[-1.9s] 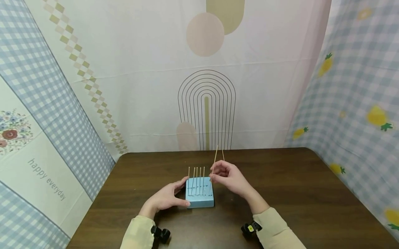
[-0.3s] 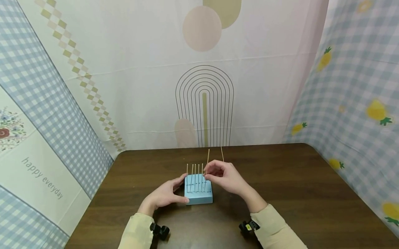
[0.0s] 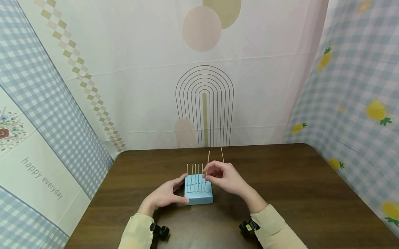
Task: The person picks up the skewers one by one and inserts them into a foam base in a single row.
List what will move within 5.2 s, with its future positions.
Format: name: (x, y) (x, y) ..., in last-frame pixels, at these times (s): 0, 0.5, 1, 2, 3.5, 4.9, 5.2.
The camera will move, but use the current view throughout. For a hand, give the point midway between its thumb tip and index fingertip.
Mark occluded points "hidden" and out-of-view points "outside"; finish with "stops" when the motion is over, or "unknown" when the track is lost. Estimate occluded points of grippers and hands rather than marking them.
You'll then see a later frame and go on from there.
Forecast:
right hand: (207, 176) (208, 180) (207, 182) (207, 184) (207, 184) (227, 162) (225, 164)

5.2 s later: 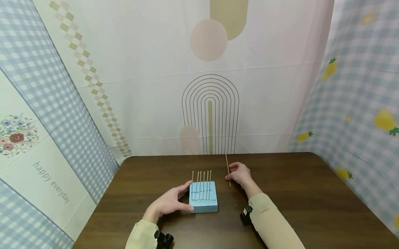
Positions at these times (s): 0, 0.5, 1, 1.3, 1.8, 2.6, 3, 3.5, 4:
thin wooden skewer: (228, 170) (225, 171) (230, 171) (235, 171) (239, 172) (238, 170) (233, 172) (226, 172) (221, 174)
right hand: (229, 173) (230, 174) (233, 171) (235, 170) (238, 171) (238, 170) (233, 172) (223, 177) (219, 181)

